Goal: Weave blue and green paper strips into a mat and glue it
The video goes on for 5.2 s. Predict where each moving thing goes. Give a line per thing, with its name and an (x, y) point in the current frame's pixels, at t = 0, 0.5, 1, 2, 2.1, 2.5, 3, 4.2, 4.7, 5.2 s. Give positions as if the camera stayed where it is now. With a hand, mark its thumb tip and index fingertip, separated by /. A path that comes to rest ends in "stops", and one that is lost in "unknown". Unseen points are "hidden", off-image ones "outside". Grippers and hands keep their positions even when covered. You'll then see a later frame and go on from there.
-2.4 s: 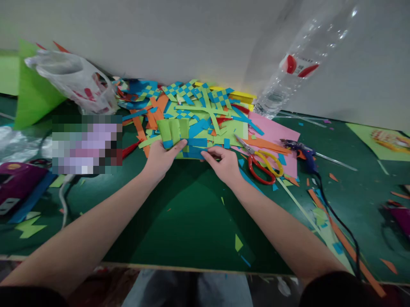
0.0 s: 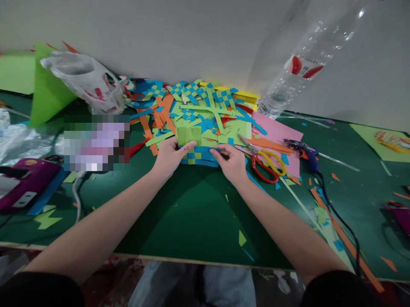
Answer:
blue and green woven paper mat: (196, 148) (203, 152) (204, 154) (198, 157) (198, 157) (195, 155) (194, 150) (202, 149) (203, 151) (198, 147)
left hand: (196, 142)/(195, 140) (199, 144)/(195, 152) (200, 146)/(196, 142) (201, 148)/(197, 142) (202, 148)/(199, 144) (199, 144)/(196, 142) (187, 134)/(190, 145) (198, 145)/(195, 153) (201, 145)/(195, 153) (197, 142)/(194, 146)
right hand: (210, 150)/(211, 151) (211, 149)/(215, 138) (208, 148)/(212, 155) (206, 154)/(205, 153) (205, 155)/(204, 154) (207, 152)/(208, 152) (207, 151)/(209, 148) (210, 148)/(211, 149) (207, 149)/(211, 153) (210, 149)/(209, 150)

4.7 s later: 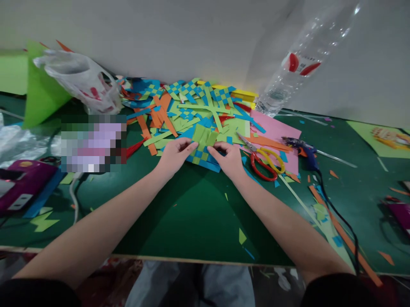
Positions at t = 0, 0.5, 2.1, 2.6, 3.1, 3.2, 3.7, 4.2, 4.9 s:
blue and green woven paper mat: (201, 150) (197, 146) (196, 146) (200, 147) (197, 147) (196, 147) (194, 145) stops
left hand: (199, 144)/(193, 152) (195, 141)/(192, 145) (186, 133)/(186, 141) (202, 151)/(197, 138) (200, 151)/(195, 141) (199, 150)/(195, 142) (195, 147)/(189, 143) (197, 146)/(190, 136) (199, 149)/(193, 142)
right hand: (205, 147)/(210, 151) (208, 147)/(208, 149) (210, 147)/(208, 145) (209, 149)/(208, 144) (209, 148)/(212, 141) stops

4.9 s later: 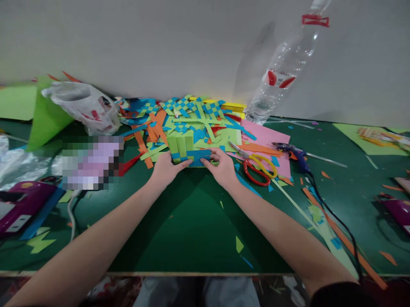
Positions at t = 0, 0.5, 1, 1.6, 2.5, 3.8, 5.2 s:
left hand: (193, 159)/(187, 153) (188, 155)/(187, 151) (193, 159)/(188, 155) (195, 160)/(192, 155) (186, 151)/(184, 148) (179, 148)/(186, 147) (187, 152)/(184, 147)
right hand: (201, 159)/(204, 151) (203, 157)/(208, 148) (204, 154)/(204, 153) (200, 160)/(201, 159) (198, 160)/(198, 160) (201, 158)/(201, 157) (196, 163)/(198, 164)

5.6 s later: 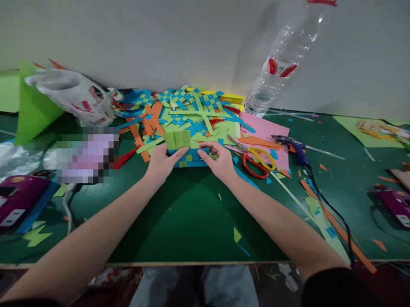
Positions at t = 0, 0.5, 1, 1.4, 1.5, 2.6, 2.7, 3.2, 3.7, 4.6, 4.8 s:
left hand: (188, 148)/(186, 144) (186, 147)/(185, 146) (191, 151)/(187, 152) (187, 147)/(186, 145) (189, 148)/(187, 145) (187, 148)/(185, 146) (187, 148)/(184, 145) (169, 135)/(175, 138) (189, 149)/(184, 140) (181, 142)/(178, 137) (182, 143)/(179, 137)
right hand: (199, 150)/(199, 147) (197, 153)/(193, 153) (195, 155)/(192, 155) (198, 153)/(195, 153) (196, 154)/(194, 154) (192, 158)/(190, 156) (192, 159)/(190, 156) (201, 150)/(199, 148) (204, 147)/(200, 145) (195, 153)/(197, 155) (195, 152)/(201, 160)

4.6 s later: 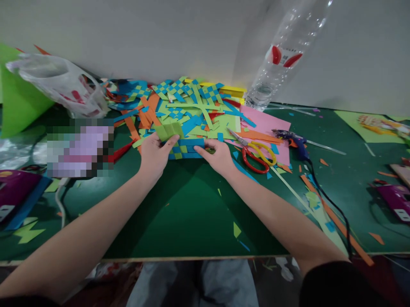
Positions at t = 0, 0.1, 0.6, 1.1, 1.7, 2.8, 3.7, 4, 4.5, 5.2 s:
blue and green woven paper mat: (180, 145) (181, 146) (180, 145) (174, 142) (175, 141) (189, 153) (200, 150) (202, 146) stops
left hand: (180, 136)/(176, 130) (180, 136)/(177, 131) (179, 136)/(175, 130) (169, 130)/(167, 128) (169, 131)/(167, 128) (193, 148)/(189, 139) (194, 151)/(191, 141) (195, 151)/(192, 138) (192, 149)/(193, 138) (193, 150)/(195, 140)
right hand: (194, 147)/(197, 150) (194, 146)/(200, 155) (194, 144)/(199, 153) (194, 147)/(195, 141) (197, 144)/(195, 150) (196, 147)/(198, 149) (200, 140)/(202, 146) (208, 133)/(207, 137) (207, 135)/(206, 137) (208, 133)/(209, 142)

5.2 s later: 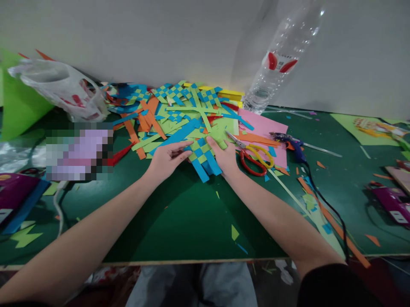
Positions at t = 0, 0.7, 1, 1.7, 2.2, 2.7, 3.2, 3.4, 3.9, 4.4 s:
blue and green woven paper mat: (201, 151) (200, 151) (201, 151) (198, 160) (195, 162) (195, 163) (195, 163) (196, 163) (187, 145) (185, 150)
left hand: (192, 152)/(193, 143) (183, 142)/(187, 140) (193, 152)/(193, 143) (194, 154)/(195, 144) (189, 147)/(189, 150) (191, 151)/(188, 154) (193, 153)/(189, 152) (195, 156)/(190, 151) (183, 144)/(175, 136) (185, 145)/(182, 139)
right hand: (207, 136)/(207, 145) (208, 136)/(208, 143) (206, 137)/(205, 141) (197, 145)/(200, 151) (194, 149)/(201, 158) (193, 151)/(204, 160) (194, 149)/(200, 158) (194, 150)/(199, 158) (201, 141)/(196, 142) (196, 146)/(194, 147)

